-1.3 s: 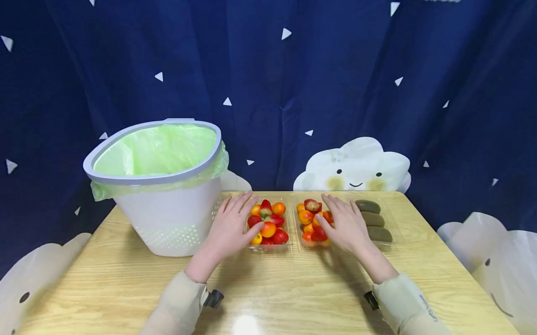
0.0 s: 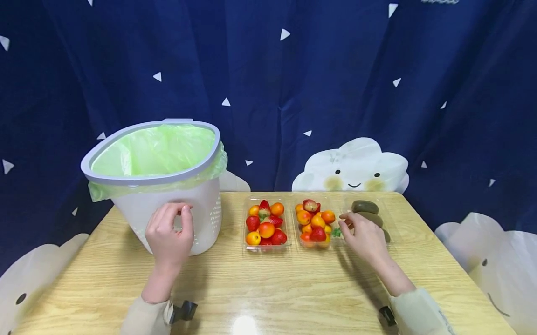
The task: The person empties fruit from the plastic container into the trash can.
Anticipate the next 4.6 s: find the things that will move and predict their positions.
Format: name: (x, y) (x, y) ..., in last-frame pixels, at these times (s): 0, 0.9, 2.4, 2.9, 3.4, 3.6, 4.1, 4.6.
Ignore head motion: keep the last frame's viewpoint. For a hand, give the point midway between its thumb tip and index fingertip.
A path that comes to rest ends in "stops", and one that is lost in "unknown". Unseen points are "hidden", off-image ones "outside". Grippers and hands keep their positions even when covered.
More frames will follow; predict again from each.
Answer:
left hand: (189, 207) (107, 181) (89, 157) (92, 155) (93, 157) stops
right hand: (342, 220) (361, 219) (394, 216) (394, 217) (393, 216) (392, 216) (394, 217) (396, 211)

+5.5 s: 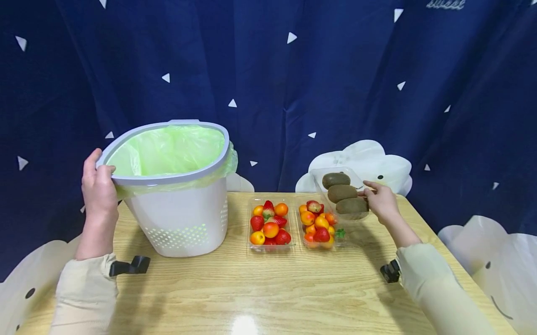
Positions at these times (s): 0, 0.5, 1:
clear plastic kiwi container: (341, 195) (322, 182) (303, 165)
right hand: (368, 184) (347, 167) (328, 149)

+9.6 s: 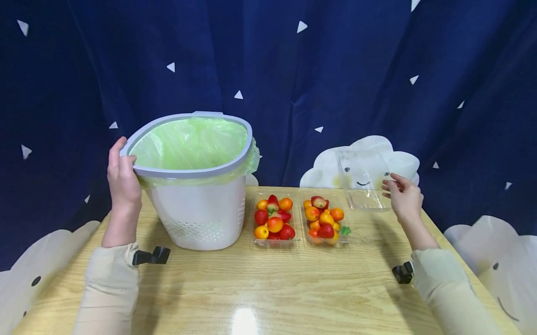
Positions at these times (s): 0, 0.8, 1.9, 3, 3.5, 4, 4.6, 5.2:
clear plastic kiwi container: (365, 181) (374, 212) (376, 223) stops
right hand: (393, 177) (399, 200) (402, 213) (371, 203) (359, 207) (350, 210) (346, 213) (349, 198)

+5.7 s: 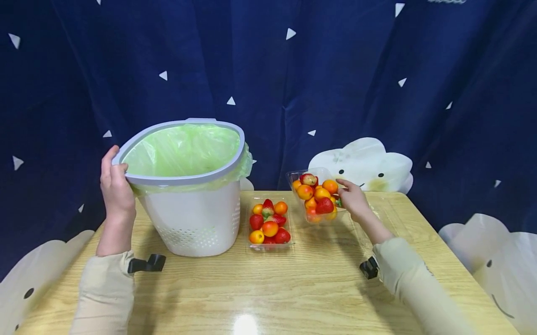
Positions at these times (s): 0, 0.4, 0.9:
clear plastic mixed fruit container: (315, 196) (307, 178) (297, 158)
right hand: (340, 184) (333, 164) (322, 144)

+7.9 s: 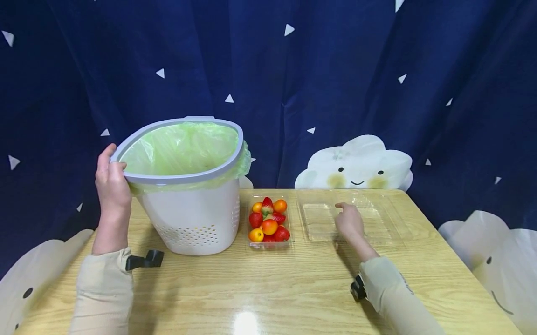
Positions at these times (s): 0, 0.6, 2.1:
right hand: (342, 209) (310, 201) (289, 208)

